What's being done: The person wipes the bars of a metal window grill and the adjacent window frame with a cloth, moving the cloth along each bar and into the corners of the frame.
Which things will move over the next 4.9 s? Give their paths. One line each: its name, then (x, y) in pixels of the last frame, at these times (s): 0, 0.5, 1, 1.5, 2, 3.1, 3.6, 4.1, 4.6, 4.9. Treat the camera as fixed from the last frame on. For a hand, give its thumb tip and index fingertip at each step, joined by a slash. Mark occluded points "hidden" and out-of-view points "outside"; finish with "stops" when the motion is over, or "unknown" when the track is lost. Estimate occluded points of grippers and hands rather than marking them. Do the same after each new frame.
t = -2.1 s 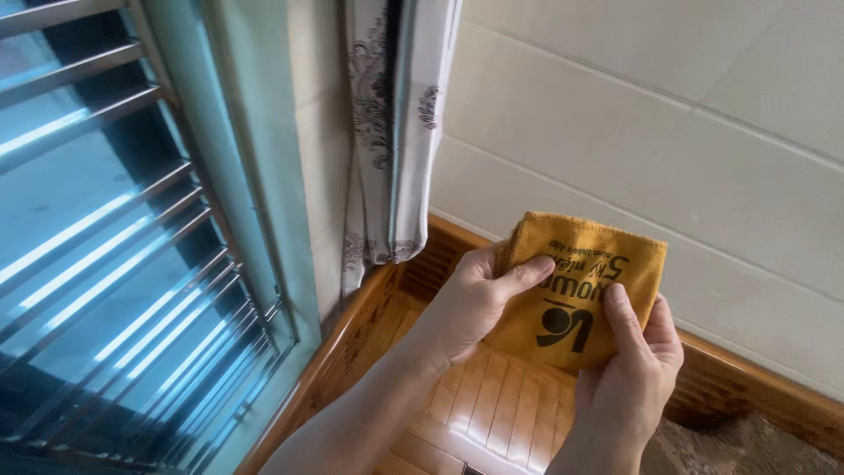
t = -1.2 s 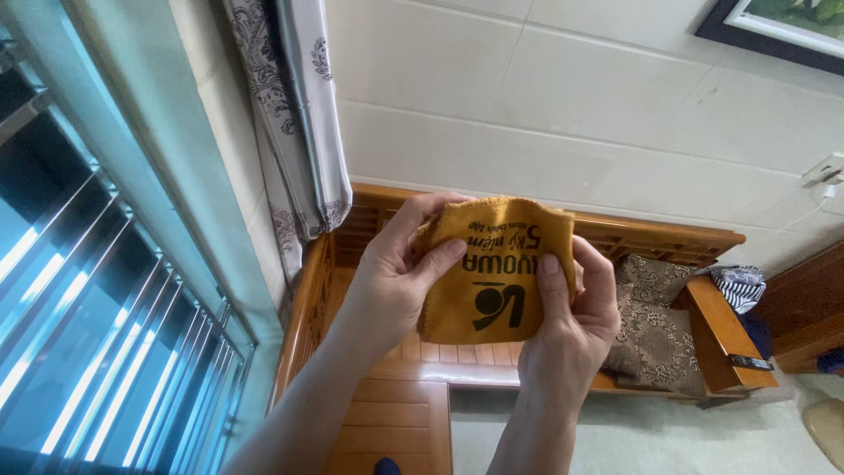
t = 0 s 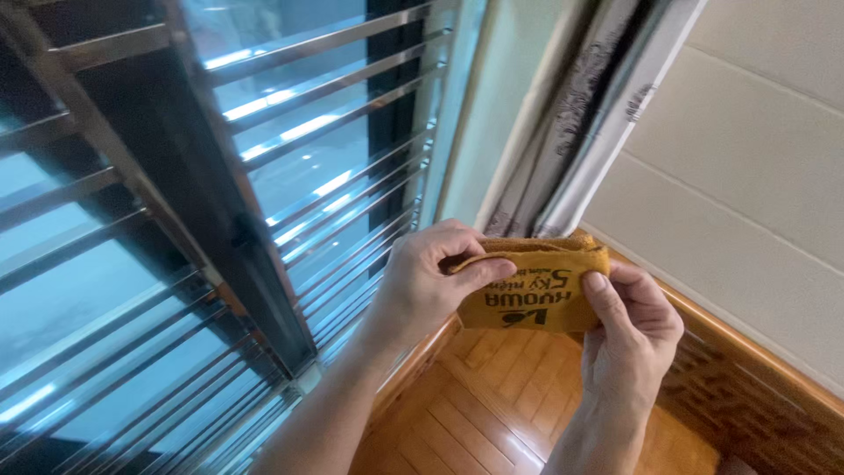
yellow printed cloth: (530, 284) (340, 306) (293, 261) (102, 308) (92, 324) outside (98, 297) (83, 342) (16, 346) (71, 313)
left hand: (510, 277)/(496, 286) (339, 271)/(317, 255) (149, 308)/(136, 304) outside outside outside outside outside outside outside
right hand: (597, 279)/(600, 264) (365, 303)/(353, 287) (272, 277)/(278, 255) (98, 351)/(72, 296) (40, 340)/(72, 331) outside (64, 279)/(113, 277) outside outside (71, 326)/(72, 298)

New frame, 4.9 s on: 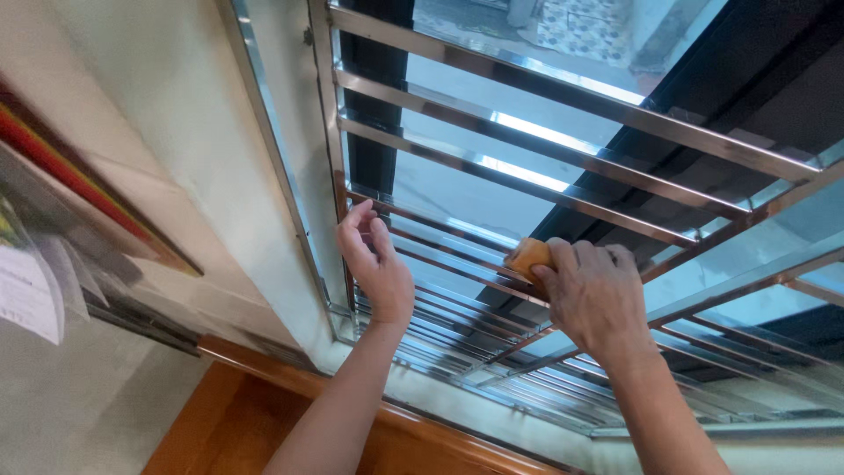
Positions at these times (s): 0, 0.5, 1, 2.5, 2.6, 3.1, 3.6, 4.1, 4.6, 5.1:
yellow printed cloth: (543, 263) (509, 253) (415, 214) (549, 250) (575, 243) (402, 275) (383, 214) (462, 242) (483, 253) (363, 205)
left hand: (378, 224)/(373, 206) (391, 241)/(364, 226) (383, 235)/(367, 223) (434, 256)/(438, 250) (445, 262)/(447, 257) (383, 266)/(382, 276) (416, 244)/(412, 208) (472, 264)/(494, 234) (514, 284)/(524, 247) (392, 224)/(396, 201)
right hand: (537, 270)/(552, 254) (461, 239)/(480, 233) (408, 211)/(425, 208) (544, 249)/(551, 239) (565, 234)/(569, 232) (492, 269)/(488, 261) (546, 237)/(552, 223) (599, 258)/(590, 239) (631, 253)/(593, 215) (623, 242)/(591, 243)

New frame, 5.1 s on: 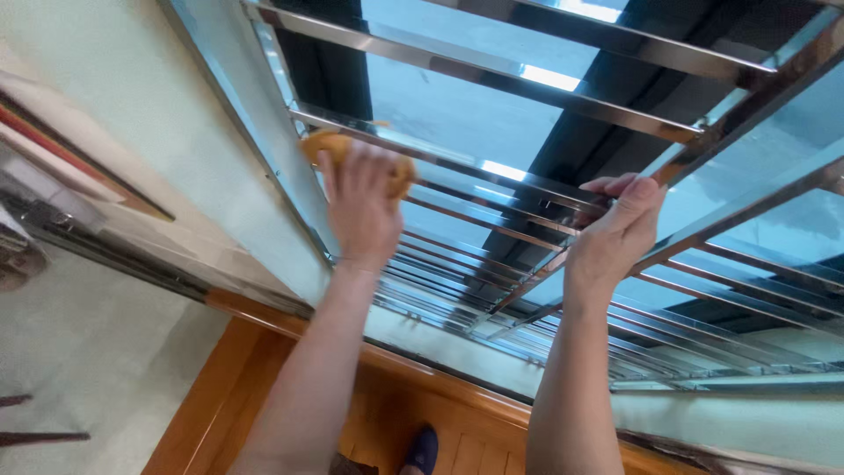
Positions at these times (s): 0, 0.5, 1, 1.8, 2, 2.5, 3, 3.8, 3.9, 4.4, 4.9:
yellow printed cloth: (359, 161) (509, 202) (359, 156) (404, 169) (475, 195) (376, 151) (511, 198) (423, 192) (461, 211) (377, 177) (496, 220)
left hand: (392, 180)/(393, 154) (566, 240)/(559, 195) (407, 181)/(406, 152) (443, 201)/(452, 166) (514, 232)/(516, 186) (422, 183)/(429, 154) (544, 227)/(550, 186) (463, 222)/(454, 188) (501, 242)/(496, 201) (413, 190)/(410, 174) (539, 248)/(537, 211)
right hand: (647, 190)/(611, 192) (638, 185)/(595, 190) (636, 186)/(591, 193) (628, 182)/(585, 191) (628, 182)/(581, 189) (641, 191)/(594, 193) (619, 178)/(574, 183) (621, 182)/(580, 187) (624, 180)/(579, 185) (630, 186)/(586, 192) (617, 176)/(572, 181)

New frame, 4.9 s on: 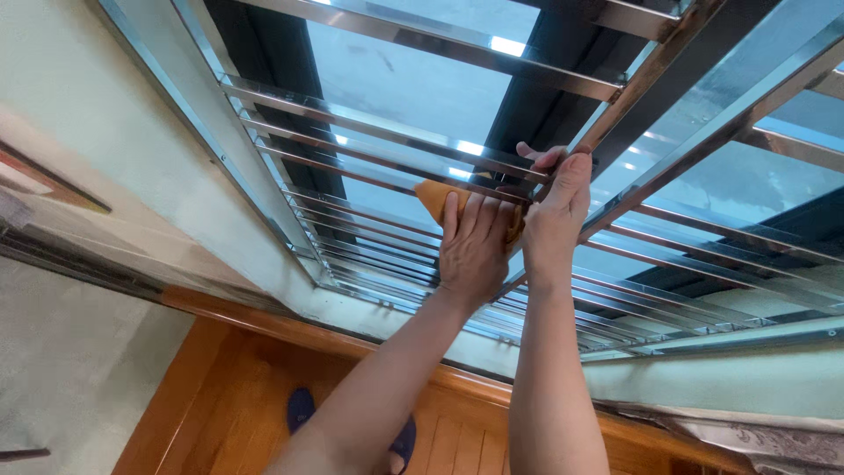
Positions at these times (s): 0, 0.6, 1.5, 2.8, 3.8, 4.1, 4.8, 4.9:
yellow printed cloth: (468, 211) (315, 160) (377, 179) (460, 209) (279, 16) (351, 116) (347, 181) (345, 139)
left hand: (512, 237)/(508, 200) (370, 174)/(357, 158) (427, 186)/(412, 173) (477, 230)/(487, 199) (255, 55)/(304, 49) (323, 121)/(330, 96) (338, 179)/(354, 169) (336, 148)/(355, 140)
right hand: (584, 161)/(541, 168) (577, 169)/(541, 174) (602, 166)/(559, 173) (596, 179)/(572, 166) (380, 145)/(386, 143) (384, 107)/(401, 128) (388, 98)/(407, 123) (390, 96)/(406, 120)

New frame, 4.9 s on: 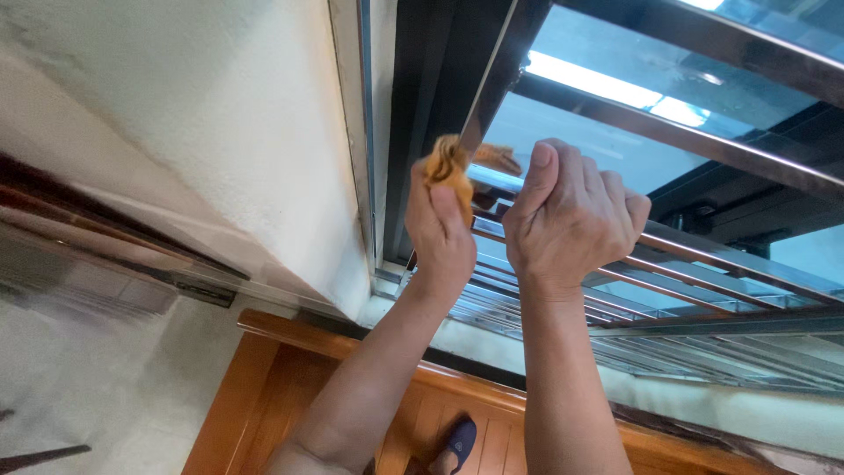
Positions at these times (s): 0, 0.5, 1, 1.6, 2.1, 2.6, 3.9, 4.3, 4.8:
yellow printed cloth: (448, 174) (431, 240) (457, 163) (430, 234) (407, 251) (436, 207) (353, 159) (357, 93) (384, 98)
left hand: (443, 189)/(453, 172) (424, 245)/(421, 222) (447, 169)/(453, 149) (423, 241)/(421, 220) (348, 242)/(384, 220) (262, 301)/(286, 256) (311, 227)/(317, 197) (380, 196)/(373, 167) (427, 138)/(436, 94)
right hand: (553, 152)/(539, 164) (558, 143)/(538, 154) (556, 137)/(545, 148) (563, 122)/(557, 144) (469, 265)/(473, 236) (420, 233)/(462, 188) (344, 173)/(359, 140) (344, 110)/(365, 68) (389, 183)/(401, 159)

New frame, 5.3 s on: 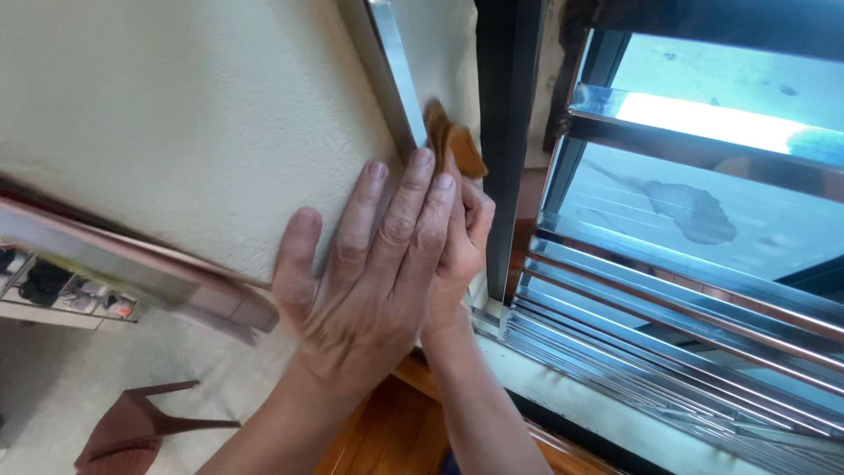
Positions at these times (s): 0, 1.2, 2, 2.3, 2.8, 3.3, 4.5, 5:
yellow printed cloth: (451, 145) (442, 97) (411, 163) (455, 237) (462, 277) (437, 301) (461, 236) (496, 254)
left hand: (422, 223)/(426, 188) (466, 319)/(438, 171) (447, 223)/(451, 173) (436, 261)/(435, 211) (444, 276)/(444, 235) (431, 283)/(422, 268) (404, 247)/(445, 217) (492, 258)/(480, 230)
right hand: (415, 213)/(446, 176) (427, 244)/(443, 225) (390, 232)/(408, 207) (421, 268)/(439, 245) (471, 303)/(466, 280) (515, 309)/(525, 289) (549, 261)/(553, 278) (554, 259)/(557, 274)

